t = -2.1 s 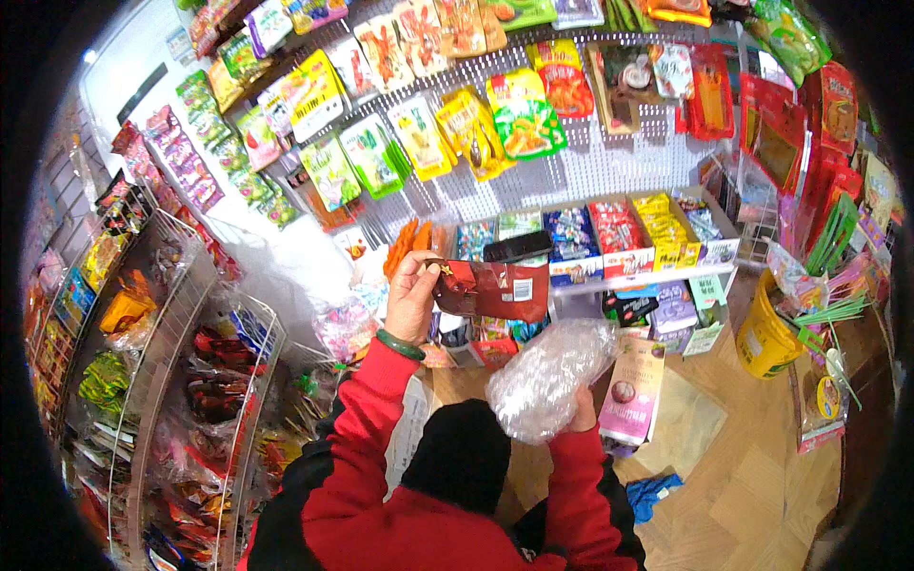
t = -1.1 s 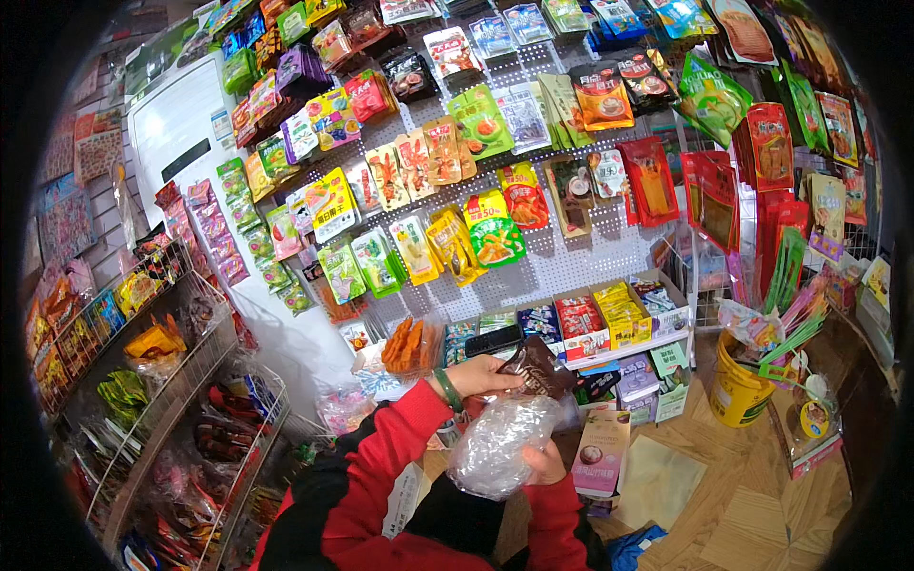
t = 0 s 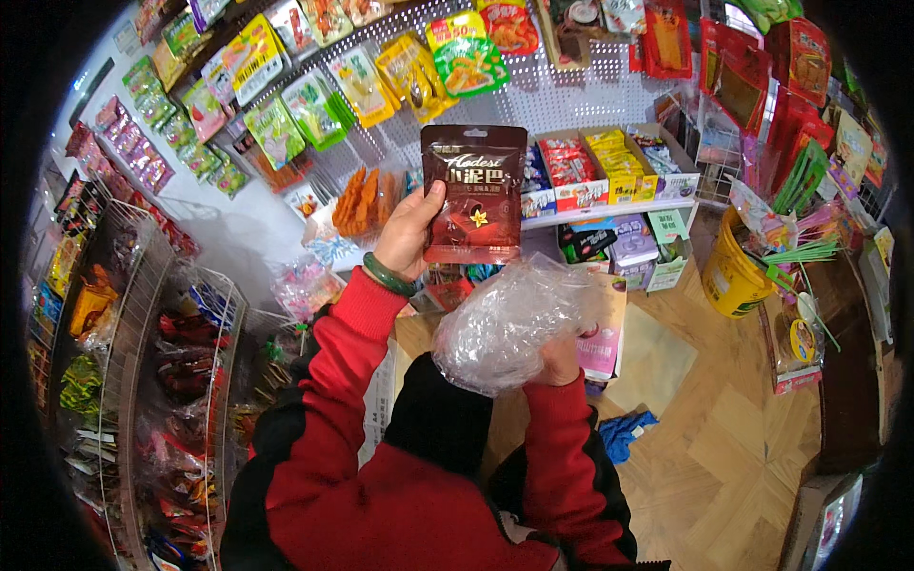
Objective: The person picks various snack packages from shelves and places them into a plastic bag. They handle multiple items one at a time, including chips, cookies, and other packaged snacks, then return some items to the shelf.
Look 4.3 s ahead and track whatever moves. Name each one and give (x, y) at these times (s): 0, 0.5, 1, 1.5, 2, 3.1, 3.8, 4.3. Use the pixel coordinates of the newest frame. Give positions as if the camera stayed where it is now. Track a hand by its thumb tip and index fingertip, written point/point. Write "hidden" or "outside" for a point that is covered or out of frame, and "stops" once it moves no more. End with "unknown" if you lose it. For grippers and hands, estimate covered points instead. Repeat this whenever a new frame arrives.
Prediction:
dark brown snack pouch: (473, 194) (525, 254) hidden hidden hidden hidden hidden hidden
left hand: (440, 183)/(465, 179) (459, 298)/(474, 296) (388, 294)/(383, 287) (372, 289)/(372, 287) (377, 294)/(372, 292) (443, 303)/(455, 303) (379, 296)/(374, 297) (339, 365)/(346, 367)
right hand: (533, 334)/(531, 285) (539, 329)/(540, 303) unknown

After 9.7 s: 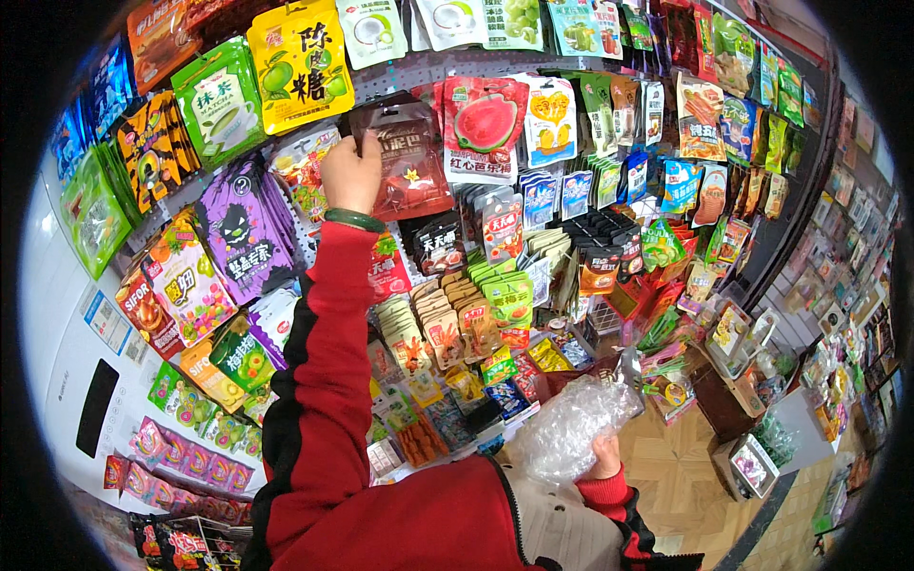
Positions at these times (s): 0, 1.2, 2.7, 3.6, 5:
crumpled clear plastic bag: (570, 427) (548, 434) (559, 425) (568, 431) (583, 438)
dark brown snack pouch: (586, 371) (466, 244) (421, 196) (401, 159) (425, 151)
left hand: (375, 134)/(362, 151) (450, 241)/(450, 214) (417, 205)/(358, 148) (413, 178)/(377, 139) (441, 158)/(415, 121)
right hand: (597, 441)/(585, 407) (572, 441)/(563, 420) (580, 435)/(572, 415) (588, 439)/(581, 420) (608, 446)/(597, 427)

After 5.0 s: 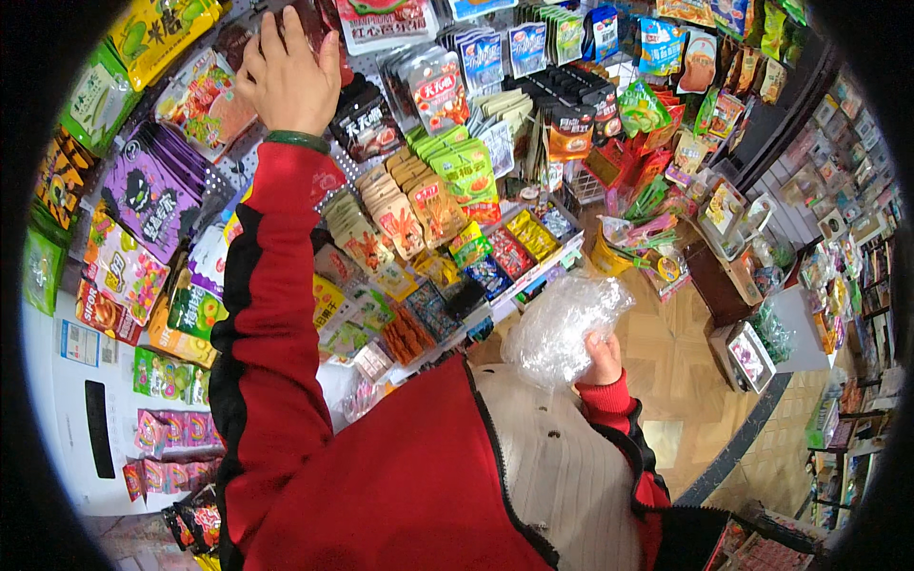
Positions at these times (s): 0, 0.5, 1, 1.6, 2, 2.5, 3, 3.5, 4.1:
crumpled clear plastic bag: (563, 328) (644, 331) (625, 334) (579, 403) (539, 392) (603, 311) (605, 299) stops
pink mangosteen candy box: hidden (551, 327) (551, 327) (551, 327) (551, 327) (551, 327) (557, 332) (550, 347) (537, 344)
left hand: (335, 32)/(295, 6) (389, 183)/(382, 148) (471, 433)/(476, 429) (478, 453)/(480, 448) (482, 451)/(483, 448) (544, 367)/(539, 362) (559, 355)/(549, 346) (533, 377)/(533, 373) (520, 374)/(518, 367)
right hand: (591, 339)/(579, 313) (665, 342)/(647, 320) (641, 338)/(638, 322) (594, 407)/(597, 390) (547, 394)/(546, 377) (614, 320)/(609, 308) (614, 308)/(614, 292) stops

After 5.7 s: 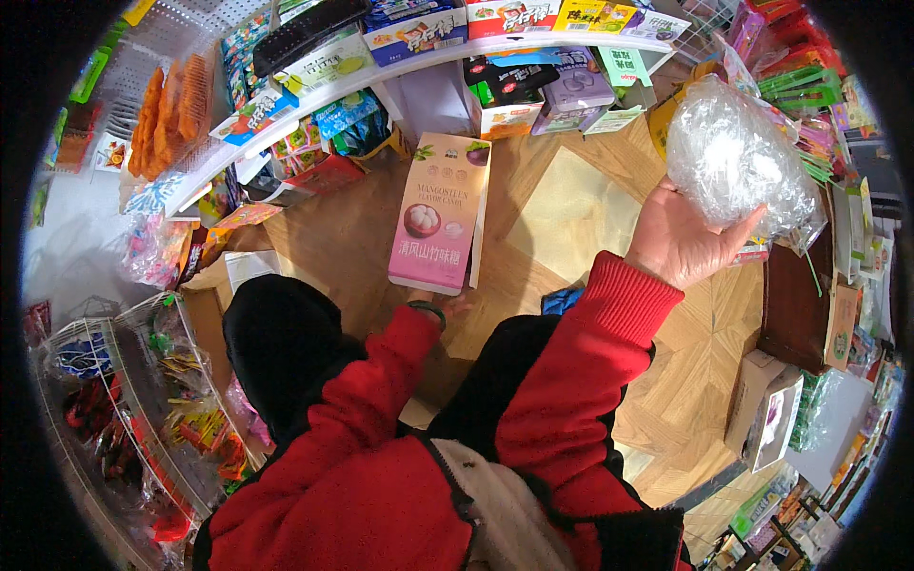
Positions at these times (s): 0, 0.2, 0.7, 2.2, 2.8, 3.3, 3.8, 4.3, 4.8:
pink mangosteen candy box: (440, 213) (440, 213) (432, 203) (449, 185) (436, 181) (435, 164) (450, 178) stops
left hand: (429, 256)/(453, 261) (429, 247)/(460, 246) (415, 263)/(433, 267) (409, 228)/(424, 224) (413, 248)/(412, 231) (418, 228)/(410, 199) (442, 232)/(437, 223) (483, 180)/(472, 152) (476, 198)/(464, 170)

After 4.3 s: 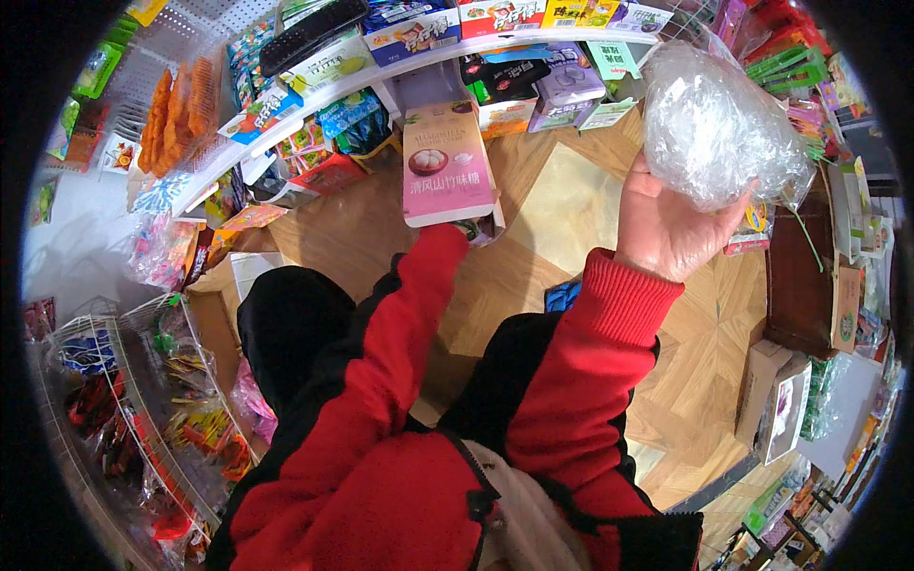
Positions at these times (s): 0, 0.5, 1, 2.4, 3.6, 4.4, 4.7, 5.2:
crumpled clear plastic bag: (720, 127) (728, 132) (730, 141) (711, 142) (398, 237) (406, 227) (406, 231) (415, 234)
pink mangosteen candy box: (447, 164) (445, 171) (440, 107) (434, 103) stops
left hand: (482, 174)/(469, 148) (475, 192)/(463, 166) (448, 96)/(431, 74) (416, 152)/(444, 155) (246, 178)/(248, 152) (250, 188)/(242, 151) (253, 184)/(245, 150) (287, 169)/(280, 144)
right hand: (758, 183)/(737, 128) (763, 188)/(742, 132) (766, 196)/(746, 141) (740, 195)/(719, 143) (416, 226)/(421, 191) (425, 219)/(430, 183) (426, 222)/(431, 186) (435, 225)/(436, 192)

